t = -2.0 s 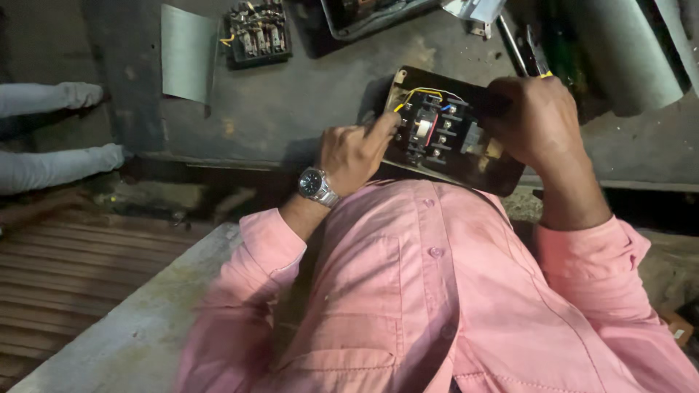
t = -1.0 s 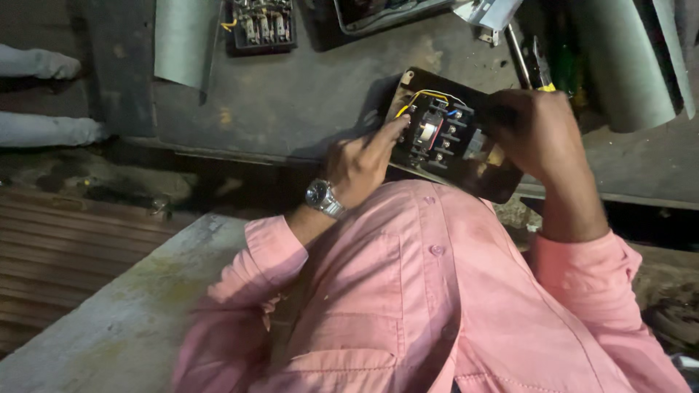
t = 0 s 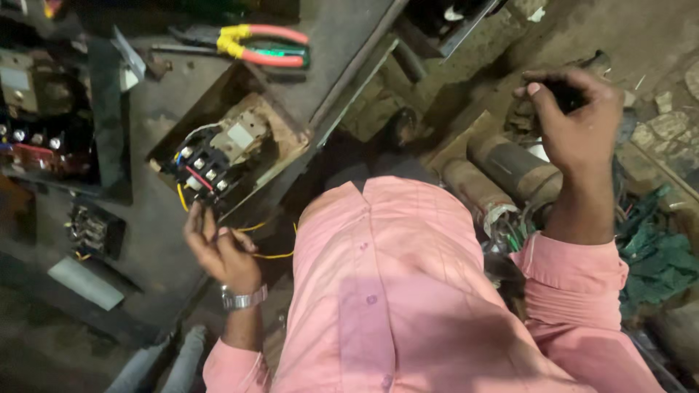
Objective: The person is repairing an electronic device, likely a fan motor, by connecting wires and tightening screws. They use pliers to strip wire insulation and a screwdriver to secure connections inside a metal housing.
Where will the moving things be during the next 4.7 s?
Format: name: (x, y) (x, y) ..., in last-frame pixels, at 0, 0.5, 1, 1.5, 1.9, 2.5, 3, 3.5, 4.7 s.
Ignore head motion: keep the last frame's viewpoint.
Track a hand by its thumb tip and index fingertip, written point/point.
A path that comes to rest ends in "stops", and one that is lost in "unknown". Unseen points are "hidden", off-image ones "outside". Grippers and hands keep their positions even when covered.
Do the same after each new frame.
open metal housing with black contactor: (232, 147) (222, 151) (216, 194) (239, 182) (259, 173) (242, 168) (226, 157) (222, 143) (228, 152)
small grey-green insulation sheet: (86, 283) (86, 283) (86, 283) (42, 172) (36, 46) hidden hidden hidden hidden
yellow wire lead: (271, 255) (259, 269) (248, 296) hidden hidden hidden hidden hidden hidden
left hand: (222, 230)/(197, 204) (211, 238)/(188, 207) (209, 269)/(183, 240) (276, 203)/(262, 163) (257, 253)/(230, 206) (238, 261)/(205, 209) (217, 246)/(189, 196) (218, 231)/(176, 191) (207, 217)/(199, 199)
right hand: (536, 88)/(533, 77) (489, 99)/(487, 89) (365, 93)/(353, 85) (62, 202)/(32, 207) (83, 129)/(22, 125) outside (249, 265)/(233, 252) (244, 256)/(239, 245) (268, 46)/(256, 36)

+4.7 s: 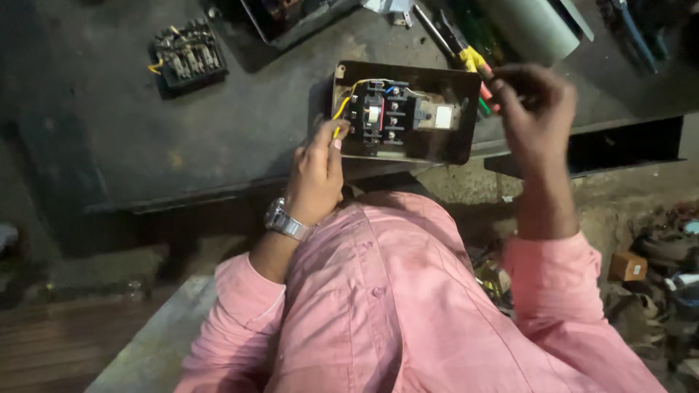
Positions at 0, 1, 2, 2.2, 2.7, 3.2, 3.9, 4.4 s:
open metal housing with black contactor: (405, 114) (364, 140) (357, 139) (363, 138) (369, 136) (368, 131) (373, 127) (381, 114)
green-handled screwdriver: (476, 24) (441, 32) (347, 192) (340, 192) (318, 211) (297, 204) (309, 192) (328, 139)
yellow wire lead: hidden hidden (311, 162) (315, 161) (322, 156) (322, 152) (326, 150) hidden
left hand: (337, 136)/(343, 119) (302, 157)/(298, 144) (311, 167)/(305, 150) (316, 166)/(311, 149) (324, 164)/(321, 147) (320, 159)/(319, 142) (323, 154)/(320, 141) (337, 170)/(324, 125)
right hand: (498, 84)/(497, 71) (466, 54)/(480, 34) (395, 160)/(421, 153) (398, 167)/(413, 167) (398, 199)/(403, 183) (381, 203)/(388, 161) (389, 179)/(386, 138) (372, 119)/(377, 103)

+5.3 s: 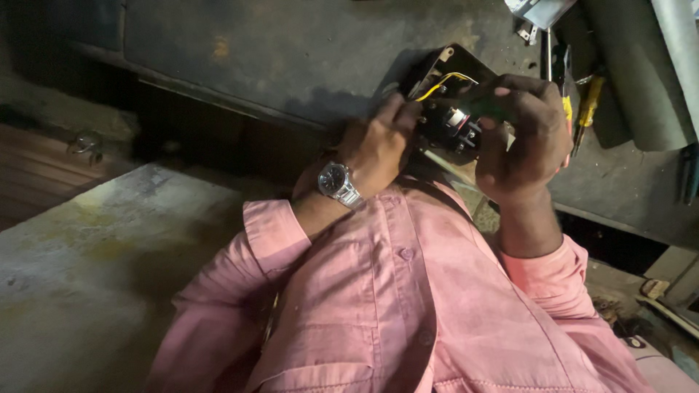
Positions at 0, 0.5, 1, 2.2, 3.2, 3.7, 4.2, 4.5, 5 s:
open metal housing with black contactor: (464, 122) (462, 120) (460, 122) (449, 107) (450, 121) (459, 118) (453, 67) (450, 65) (454, 82)
green-handled screwdriver: (481, 106) (478, 104) (472, 106) (479, 135) (443, 142) (442, 138) (431, 108) (428, 106) (424, 117)
left hand: (396, 131)/(413, 97) (406, 124)/(409, 116) (394, 132)/(405, 110) (398, 100)/(396, 100) (398, 111)/(400, 105) (403, 112)/(405, 104) (385, 75)/(386, 69) (385, 73)/(389, 63) (387, 87)/(392, 72)
right hand: (496, 106)/(508, 91) (498, 104)/(506, 89) (490, 103)/(502, 86) (503, 151)/(530, 129) (473, 161)/(474, 152) (470, 173)/(463, 159) (455, 133)/(452, 108) (455, 147)/(439, 141) (447, 112)/(433, 119)

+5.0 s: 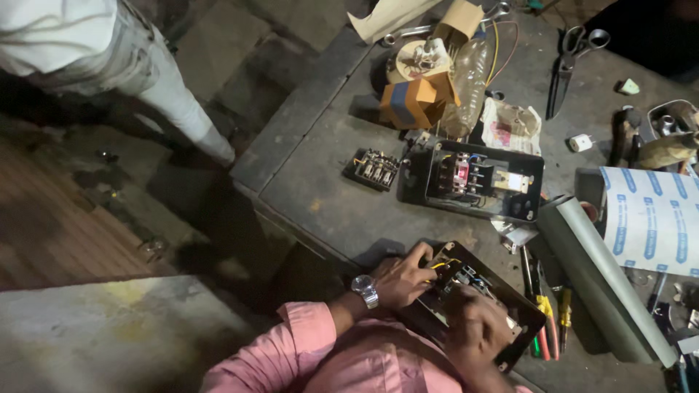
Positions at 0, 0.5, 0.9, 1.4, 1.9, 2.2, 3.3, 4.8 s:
open metal housing with black contactor: (475, 300) (474, 308) (472, 306) (481, 315) (488, 333) stops
green-handled screwdriver: (448, 311) (449, 336) (458, 337) (479, 345) (504, 354) (501, 354) (493, 355) hidden
left hand: (426, 291)/(432, 282) (424, 293)/(432, 285) (423, 293)/(429, 284) (429, 297)/(439, 286) (437, 303)/(446, 294) (437, 301)/(448, 292) (435, 302)/(443, 293) (434, 307)/(444, 297)
right hand: (462, 311)/(454, 315) (429, 346)/(429, 341) (434, 350)/(436, 347) (448, 317)/(451, 315) (434, 351)/(448, 361) (464, 324)/(458, 331) (430, 348)/(451, 360) (459, 345)/(456, 356)

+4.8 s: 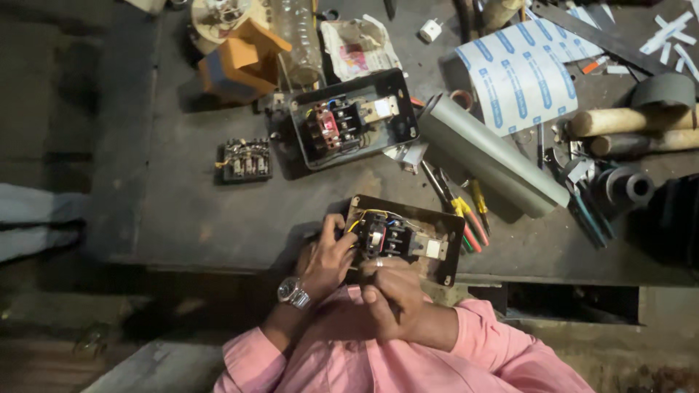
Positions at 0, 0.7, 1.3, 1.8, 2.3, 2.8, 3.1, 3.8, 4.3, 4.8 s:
open metal housing with black contactor: (404, 239) (402, 237) (412, 238) (424, 246) (396, 249) (359, 243) (346, 239) (343, 237) (340, 233) (348, 203)
green-handled screwdriver: hidden (368, 301) (462, 261) (573, 220) (513, 227) (426, 205) stops
yellow wire lead: hidden hidden (357, 248) (368, 263) (332, 289) (283, 256) (274, 248) (271, 246) (262, 240) (264, 202)
left hand: (352, 254)/(353, 241) (351, 251)/(353, 238) (363, 252)/(360, 239) (368, 232)/(362, 225) (355, 212)/(357, 203) (336, 284)/(324, 269) (334, 280)/(316, 266) (341, 284)/(310, 265) (338, 289)/(303, 255) (325, 250)/(299, 203)
right hand: (364, 296)/(373, 300) (352, 312)/(376, 306) (467, 273)/(465, 273) (598, 230)/(596, 220) (525, 249)/(515, 238) (383, 264)/(386, 240) (354, 260)/(361, 231) (350, 254)/(366, 227) (373, 217)/(368, 206) (382, 211)/(379, 196)

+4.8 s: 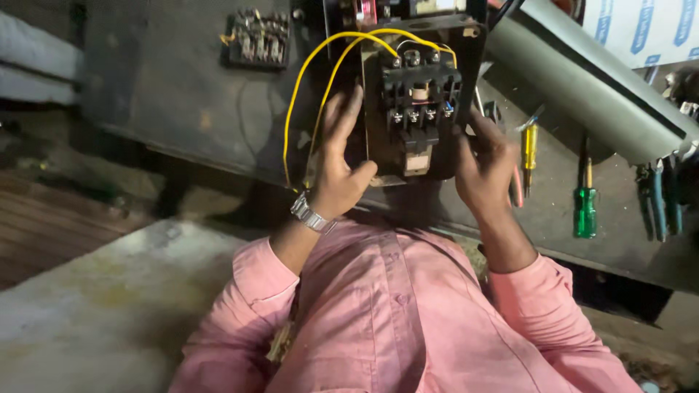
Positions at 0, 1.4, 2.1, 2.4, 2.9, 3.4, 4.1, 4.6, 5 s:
open metal housing with black contactor: (419, 107) hidden hidden hidden hidden hidden (315, 66) (326, 118) (327, 121)
left hand: (368, 163)/(355, 88) (81, 146)/(61, 137) (150, 143)/(151, 131) (151, 165)/(152, 153) (151, 205)/(147, 196) (152, 199)/(144, 190) (250, 143)/(242, 114) (288, 161)/(287, 135) (301, 170)/(293, 139)
right hand: (458, 132)/(461, 108) (372, 207)/(370, 198) (369, 229)/(369, 221) (376, 223)/(376, 215) (358, 209)/(358, 201) (308, 213)/(308, 205) (330, 127)/(344, 105) (356, 152)/(361, 129) (330, 149)/(331, 122)

